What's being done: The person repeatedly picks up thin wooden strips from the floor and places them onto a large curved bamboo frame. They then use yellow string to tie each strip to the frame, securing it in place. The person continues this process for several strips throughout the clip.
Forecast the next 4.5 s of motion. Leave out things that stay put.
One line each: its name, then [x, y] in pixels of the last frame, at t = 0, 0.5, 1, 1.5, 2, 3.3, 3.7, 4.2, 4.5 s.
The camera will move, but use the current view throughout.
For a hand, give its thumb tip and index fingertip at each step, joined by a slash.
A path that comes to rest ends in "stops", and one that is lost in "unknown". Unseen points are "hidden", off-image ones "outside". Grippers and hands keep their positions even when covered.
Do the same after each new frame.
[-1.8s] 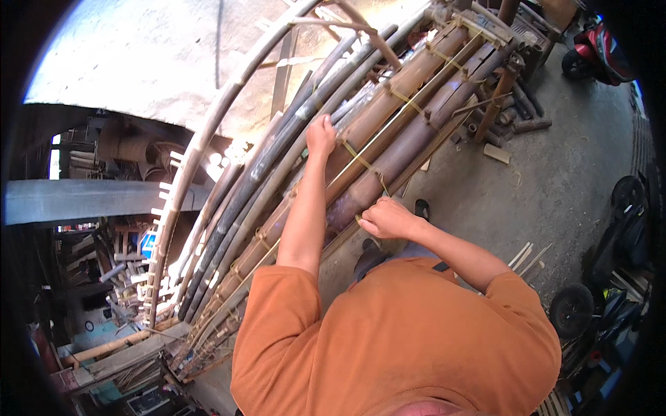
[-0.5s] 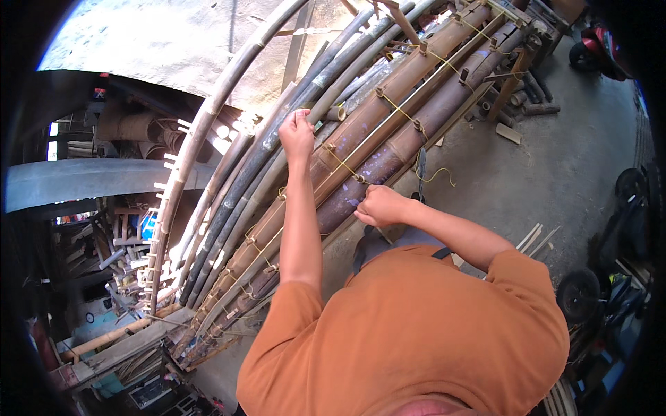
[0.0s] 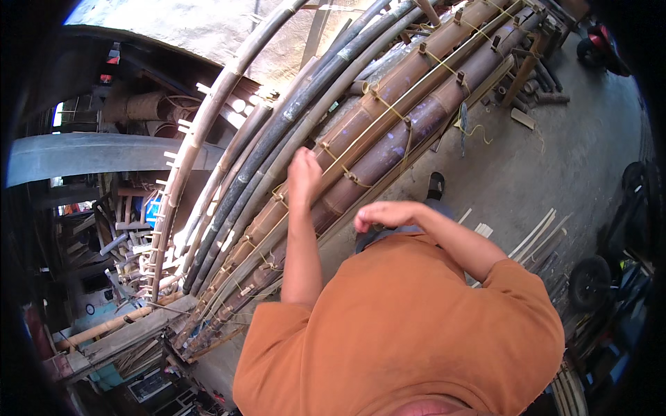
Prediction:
yellow string: [338, 163] [322, 173] [339, 169] [335, 162] stops
yellow string: [283, 203] [283, 203] [283, 203] [283, 203] [292, 208] [329, 170] stops
left hand: [315, 149]/[309, 146] [336, 164]/[335, 163] [320, 145]/[327, 147] [278, 162]/[273, 155] [295, 209]/[296, 202] [269, 244]/[265, 237] [265, 241]/[260, 232] [260, 245]/[264, 241] [241, 205]/[244, 201]
right hand: [360, 215]/[360, 226] [288, 157]/[304, 150] [349, 219]/[363, 219] [322, 259]/[318, 257] [254, 195]/[273, 188] [283, 260]/[278, 262] [219, 271]/[230, 264] [271, 289]/[283, 283] [280, 285]/[291, 283]

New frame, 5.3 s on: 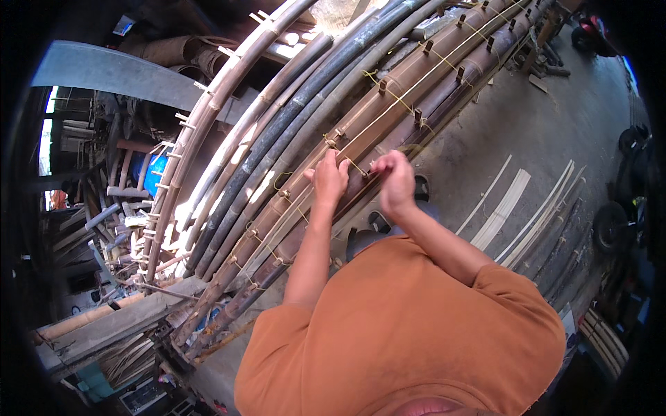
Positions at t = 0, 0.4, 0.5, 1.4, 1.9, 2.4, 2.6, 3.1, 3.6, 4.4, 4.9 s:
yellow string: [354, 164] [325, 156] [304, 156] hidden hidden hidden hidden hidden hidden hidden hidden
yellow string: [297, 206] [297, 206] [297, 206] [297, 206] [284, 215] [299, 218] [294, 214] [301, 208] stops
yellow string: [266, 246] [266, 246] [266, 246] [266, 246] [266, 246] [266, 246] [266, 246] [268, 255] [239, 244] [270, 242] [270, 242]
yellow string: hidden hidden hidden [239, 268] [239, 268] [239, 268] [239, 268] [239, 268] [239, 268] [239, 268] [224, 277]
left hand: [346, 162]/[338, 156] [338, 153]/[340, 150] [336, 155]/[339, 153] [278, 164]/[274, 161] [301, 202]/[297, 192] [284, 187]/[293, 186] [270, 155]/[274, 156] [274, 244]/[271, 238] [267, 237]/[273, 235] [225, 231]/[225, 227] [250, 263]/[252, 258]
right hand: [384, 156]/[377, 165] [296, 138]/[313, 137] [299, 150]/[312, 160] [340, 243]/[341, 238] [256, 202]/[278, 197] [315, 259]/[329, 257] [321, 258]/[332, 254] [295, 246]/[289, 253] [231, 243]/[246, 249] [268, 296]/[268, 300] [216, 261]/[231, 245]

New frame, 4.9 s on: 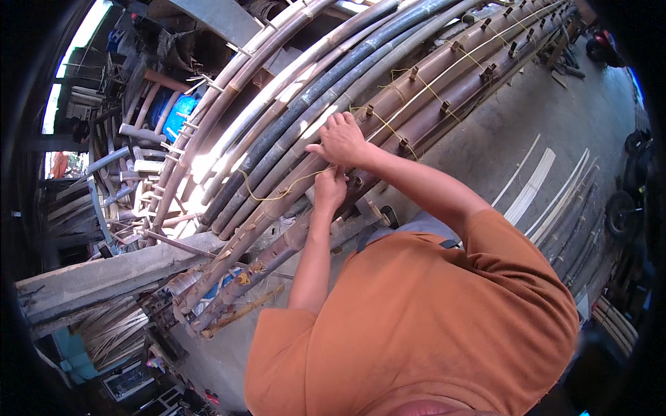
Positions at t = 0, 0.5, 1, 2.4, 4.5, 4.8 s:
thin pale wooden strip: [507, 185] [507, 185] [507, 185] [507, 185] [542, 25] [511, 15]
yellow string: [307, 177] [349, 172] [346, 172] hidden hidden hidden
left hand: [342, 163]/[342, 161] [327, 143]/[333, 146] [314, 100]/[304, 95] [492, 166]/[488, 158] [517, 54]/[511, 62] [475, 33]/[465, 41]
right hand: [302, 151]/[319, 140] [350, 221]/[362, 221] [475, 149]/[470, 165] [506, 213]/[502, 215] [558, 4]/[556, 4] [524, 14]/[520, 16]

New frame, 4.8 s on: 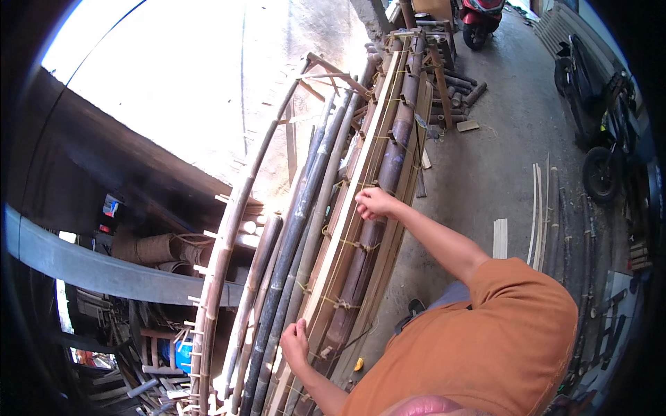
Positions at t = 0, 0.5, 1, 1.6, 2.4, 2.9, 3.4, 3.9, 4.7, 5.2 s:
thin pale wooden strip: [340, 231] [372, 158] [380, 123] [391, 92] [399, 75] [398, 71] [402, 69] [404, 57] stops
left hand: [303, 321]/[302, 330] [350, 193]/[340, 195] [387, 90]/[380, 91] [396, 76]/[396, 82] [404, 64]/[401, 65] [402, 59]/[401, 65] [372, 59]/[374, 63] [409, 48]/[404, 50] [406, 44]/[406, 48] [375, 50]/[371, 55]
right hand: [359, 196]/[359, 199] [453, 184]/[452, 190] [450, 95]/[448, 101] [413, 64]/[415, 68] [420, 52]/[417, 55] [377, 47]/[383, 56] [430, 67]/[436, 70] [430, 48]/[429, 50] [432, 46]/[436, 49] [430, 59]/[438, 64]

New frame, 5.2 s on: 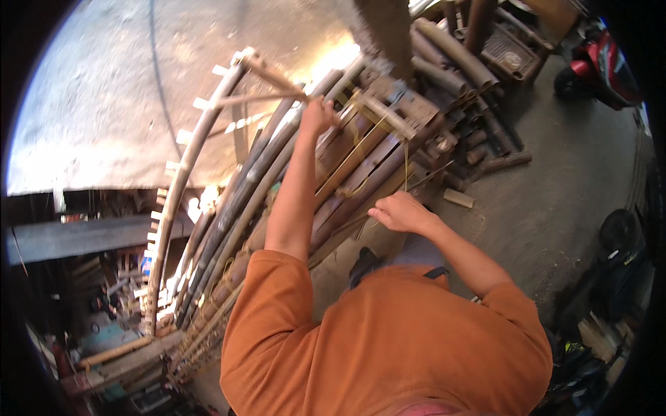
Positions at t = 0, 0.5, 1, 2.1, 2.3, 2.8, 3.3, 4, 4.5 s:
thin pale wooden strip: [315, 203] [260, 263] [272, 252] [280, 239] stops
left hand: [329, 101]/[324, 101] [300, 223]/[295, 215] [292, 222]/[296, 222] [267, 253]/[269, 246] [261, 255]/[266, 251] [236, 213]/[242, 212] [245, 281]/[243, 276] [229, 273]/[235, 272] [210, 261]/[211, 254]
right hand: [371, 215]/[385, 220] [274, 233]/[269, 235] [286, 265]/[300, 263] [227, 252]/[238, 246] [221, 243]/[232, 251] [272, 298]/[284, 297] [246, 289]/[241, 290] [247, 316]/[259, 317] [235, 327]/[239, 332]

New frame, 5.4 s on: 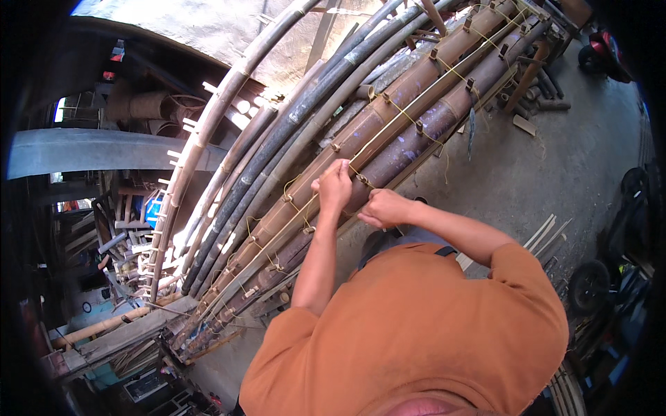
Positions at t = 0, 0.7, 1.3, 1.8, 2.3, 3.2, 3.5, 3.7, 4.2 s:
yellow string: [300, 213] [296, 227] [280, 230] [297, 221] stops
yellow string: [264, 253] [264, 253] [264, 253] [264, 253] [266, 266] [261, 260] stops
yellow string: hidden hidden [237, 288] [237, 288] [237, 288] [248, 279] [251, 276] [253, 275] [240, 269]
left hand: [340, 161]/[343, 163] [290, 200]/[287, 198] [298, 211]/[302, 206] [276, 164]/[278, 162] [274, 249]/[270, 243] [236, 213]/[245, 209] [240, 218]/[243, 213] [236, 263]/[234, 255] [244, 271]/[246, 264]
right hand: [358, 218]/[374, 216] [339, 223]/[330, 227] [277, 231]/[291, 236] [309, 264]/[322, 262] [267, 265]/[265, 272] [286, 293]/[297, 292] [275, 308]/[281, 308] [266, 297]/[264, 301] [214, 271]/[227, 260]

